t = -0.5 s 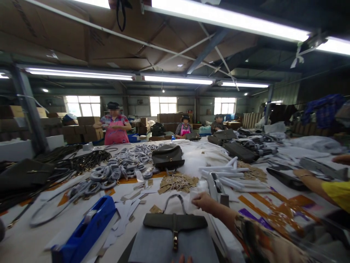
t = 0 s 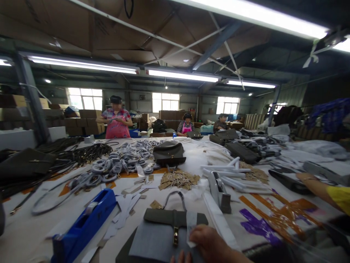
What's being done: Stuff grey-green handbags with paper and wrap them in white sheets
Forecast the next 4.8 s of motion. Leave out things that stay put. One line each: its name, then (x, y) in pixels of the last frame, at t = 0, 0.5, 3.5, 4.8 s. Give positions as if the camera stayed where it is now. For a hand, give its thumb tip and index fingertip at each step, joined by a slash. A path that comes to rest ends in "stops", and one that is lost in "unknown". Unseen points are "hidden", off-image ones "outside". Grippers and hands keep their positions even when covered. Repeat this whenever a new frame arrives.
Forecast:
white wrapping strip: (191, 228) (196, 234) (192, 226) (194, 229)
right hand: (197, 249)/(195, 252) outside unknown

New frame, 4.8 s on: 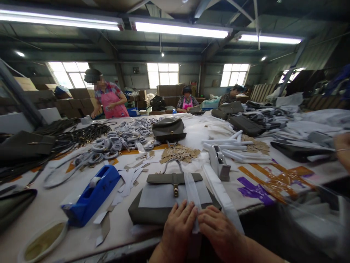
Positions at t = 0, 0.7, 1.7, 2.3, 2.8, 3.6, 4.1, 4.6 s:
left hand: (194, 222)/(198, 211) (195, 224)/(199, 211) (194, 220)/(197, 211) (195, 221)/(198, 213) (194, 232)/(200, 216) (188, 217)/(195, 219) (188, 213)/(194, 217) (187, 212)/(191, 213)
right hand: (203, 228)/(199, 236) (199, 219)/(199, 224) (207, 243)/(194, 234) (211, 238)/(200, 235) (206, 221)/(203, 230) (204, 224)/(203, 223) (199, 208)/(201, 216) (197, 207)/(200, 213)

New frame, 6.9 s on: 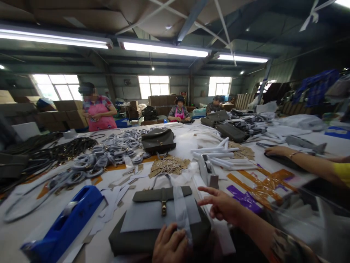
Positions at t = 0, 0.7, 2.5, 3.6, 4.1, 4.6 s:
right hand: (204, 201)/(198, 191) (195, 251)/(183, 225) (206, 203)/(200, 191) (189, 234)/(180, 221) (189, 245)/(178, 222) (200, 250)/(180, 224)

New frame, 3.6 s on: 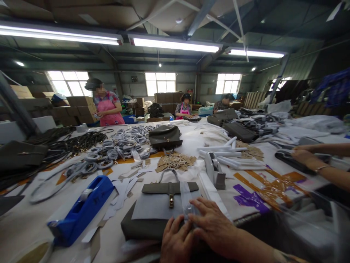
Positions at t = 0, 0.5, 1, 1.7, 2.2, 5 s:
grey-green handbag with gold clasp: (166, 209) (166, 209) (172, 210) (179, 209) (178, 210) hidden
left hand: (196, 238)/(197, 230) (195, 237)/(196, 232) (146, 246)/(152, 216) (147, 247)/(156, 230) (142, 250)/(151, 234) unknown
right hand: (196, 225)/(187, 212) (195, 235)/(184, 214) (205, 241)/(186, 216) (180, 253)/(164, 225) (167, 256)/(155, 231) (231, 226)/(227, 227)

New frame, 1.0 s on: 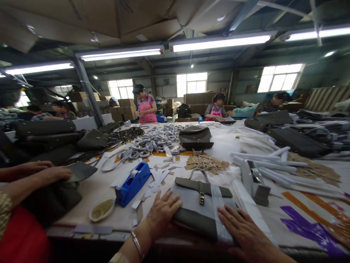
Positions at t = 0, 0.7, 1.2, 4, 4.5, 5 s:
grey-green handbag with gold clasp: (201, 207) (209, 207) (207, 207) hidden (194, 194) (194, 195)
left hand: (178, 228)/(184, 204) (180, 228)/(188, 217) (177, 228)/(184, 218) unknown
right hand: (237, 248)/(217, 216) (211, 246)/(196, 215) (197, 243)/(187, 218) (275, 246)/(268, 246) (276, 250)/(272, 254) (282, 251)/(277, 255)

